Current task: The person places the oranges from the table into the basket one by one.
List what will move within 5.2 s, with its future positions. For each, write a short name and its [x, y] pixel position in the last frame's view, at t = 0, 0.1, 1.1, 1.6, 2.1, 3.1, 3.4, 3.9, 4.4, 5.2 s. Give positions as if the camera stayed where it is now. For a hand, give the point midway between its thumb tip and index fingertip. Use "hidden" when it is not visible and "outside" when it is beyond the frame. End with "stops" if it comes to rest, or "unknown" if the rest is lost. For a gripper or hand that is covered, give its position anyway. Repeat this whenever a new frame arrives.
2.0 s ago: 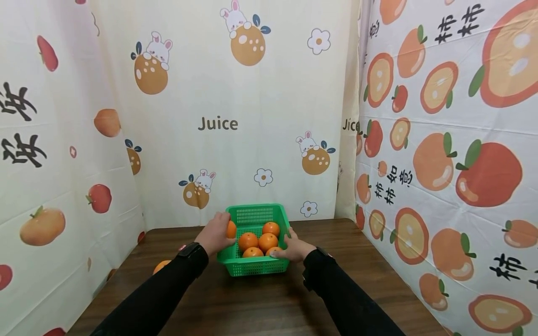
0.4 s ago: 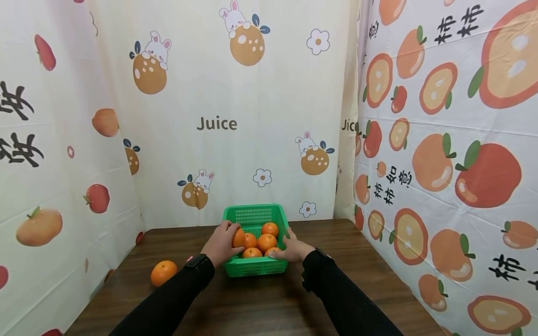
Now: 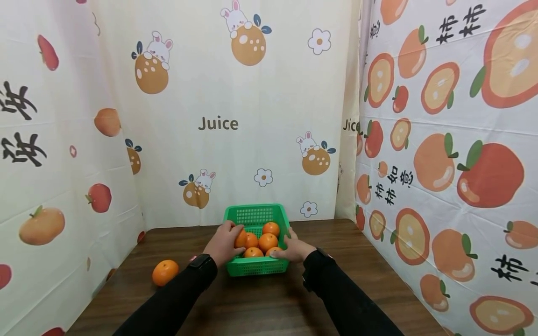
left hand: [244, 240] [244, 240] [244, 246] [244, 248] [245, 249] [240, 253] [241, 252] [241, 248] [236, 243] [230, 256]

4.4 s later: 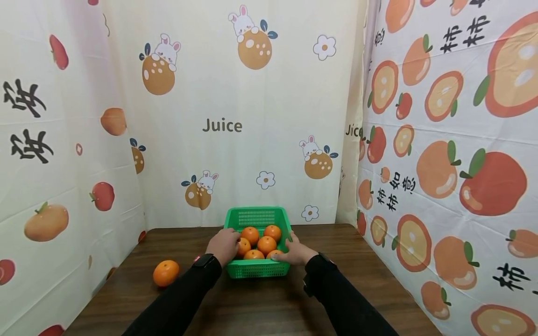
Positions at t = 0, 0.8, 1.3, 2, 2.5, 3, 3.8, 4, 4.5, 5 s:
orange mandarin: [166, 273] [166, 273] [166, 273] [170, 268] [173, 273] [181, 275] [185, 278] [186, 278] stops
left hand: [238, 244] [232, 257] [217, 268] [174, 264] [172, 273] [184, 276] [189, 286] stops

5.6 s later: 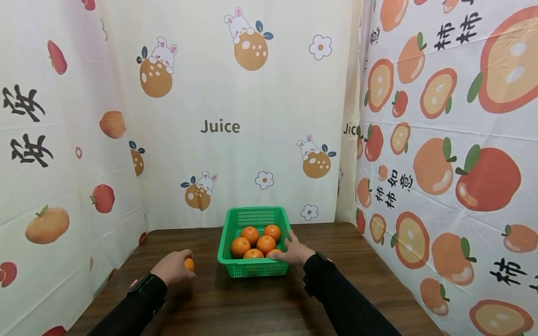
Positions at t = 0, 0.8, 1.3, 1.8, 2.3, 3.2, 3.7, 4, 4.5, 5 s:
orange mandarin: [188, 265] [189, 253] [197, 243] [205, 239] [210, 238] [223, 237] [227, 238] [232, 241] [235, 245] [236, 246]
left hand: [191, 272] [194, 258] [202, 245] [209, 241] [215, 239] [229, 235] [234, 237] [238, 240] [241, 247] [242, 248]

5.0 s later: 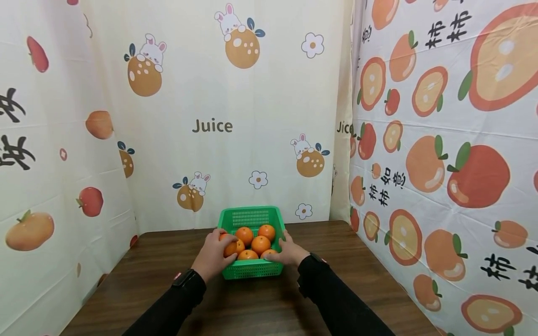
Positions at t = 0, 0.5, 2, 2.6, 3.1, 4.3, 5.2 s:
left hand: [236, 249] [239, 253] [240, 258] [241, 260] [247, 258] [248, 262] [248, 263]

